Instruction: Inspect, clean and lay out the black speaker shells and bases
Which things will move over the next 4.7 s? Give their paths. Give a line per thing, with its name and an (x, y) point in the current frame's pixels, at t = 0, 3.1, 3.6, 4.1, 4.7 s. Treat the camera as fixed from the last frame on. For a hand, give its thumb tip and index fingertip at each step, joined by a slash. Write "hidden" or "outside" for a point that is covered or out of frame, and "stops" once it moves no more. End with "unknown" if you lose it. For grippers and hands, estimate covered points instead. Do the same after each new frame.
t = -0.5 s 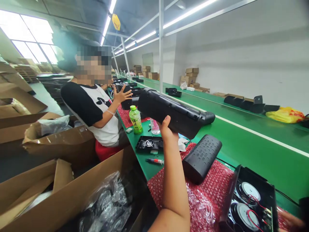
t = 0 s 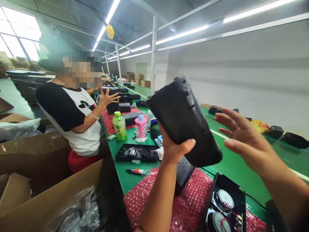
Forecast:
black speaker shell: (184, 122) (234, 127) (234, 126) (233, 127) (232, 129)
left hand: (194, 136)/(167, 112) (251, 166)/(195, 119) (250, 163)/(194, 118) (246, 166)/(194, 118) (259, 169)/(200, 120)

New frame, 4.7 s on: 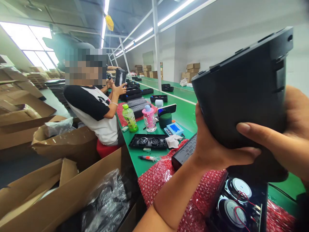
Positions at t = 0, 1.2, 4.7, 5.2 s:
black speaker shell: (247, 106) (245, 106) (239, 132) (267, 121)
left hand: (287, 156)/(206, 100) (234, 115)/(219, 108) unknown
right hand: (235, 124)/(247, 83) (263, 102)/(239, 110) (262, 140)/(253, 116) (293, 157)/outside

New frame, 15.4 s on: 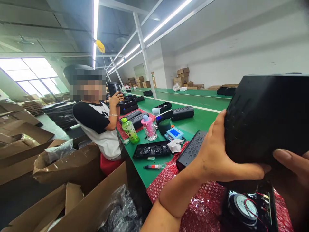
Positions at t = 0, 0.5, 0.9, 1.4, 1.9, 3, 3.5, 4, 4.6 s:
black speaker shell: (268, 129) (263, 127) (274, 127) (268, 129) (271, 130) (225, 119) hidden hidden (230, 116)
left hand: (279, 181)/(227, 109) (285, 183)/(224, 109) (269, 163)/(230, 111) (267, 154)/(236, 109) (267, 163)/(237, 109) (203, 117)/(229, 119) unknown

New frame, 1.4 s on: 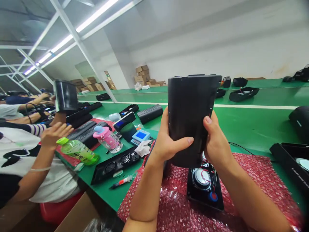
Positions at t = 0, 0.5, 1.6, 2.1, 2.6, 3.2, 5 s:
black speaker shell: (191, 119) (194, 119) (166, 116) hidden hidden (169, 113) (232, 115)
left hand: (197, 138)/(175, 105) (199, 144)/(176, 104) (150, 118)/(176, 113) unknown
right hand: (202, 115)/(200, 98) (205, 114)/(201, 97) (246, 97)/(209, 99) (165, 179)/(153, 150) (171, 176)/(159, 148) (174, 138)/(186, 106) (237, 107)/(229, 110)

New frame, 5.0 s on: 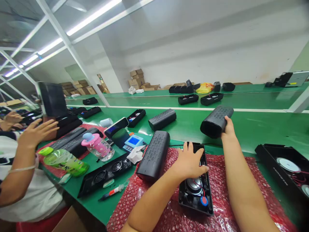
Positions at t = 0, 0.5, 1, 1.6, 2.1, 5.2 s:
black speaker shell: (154, 155) (154, 155) (154, 155) (158, 153) (155, 128) (148, 133)
left hand: (211, 170)/(202, 149) (187, 154)/(183, 141) (155, 147)/(153, 140) (159, 146)/(161, 134) unknown
right hand: (225, 112)/(218, 115) (217, 119)/(215, 123) (225, 118)/(233, 117) (171, 160)/(172, 157) (166, 150)/(162, 122) (160, 148)/(172, 114)

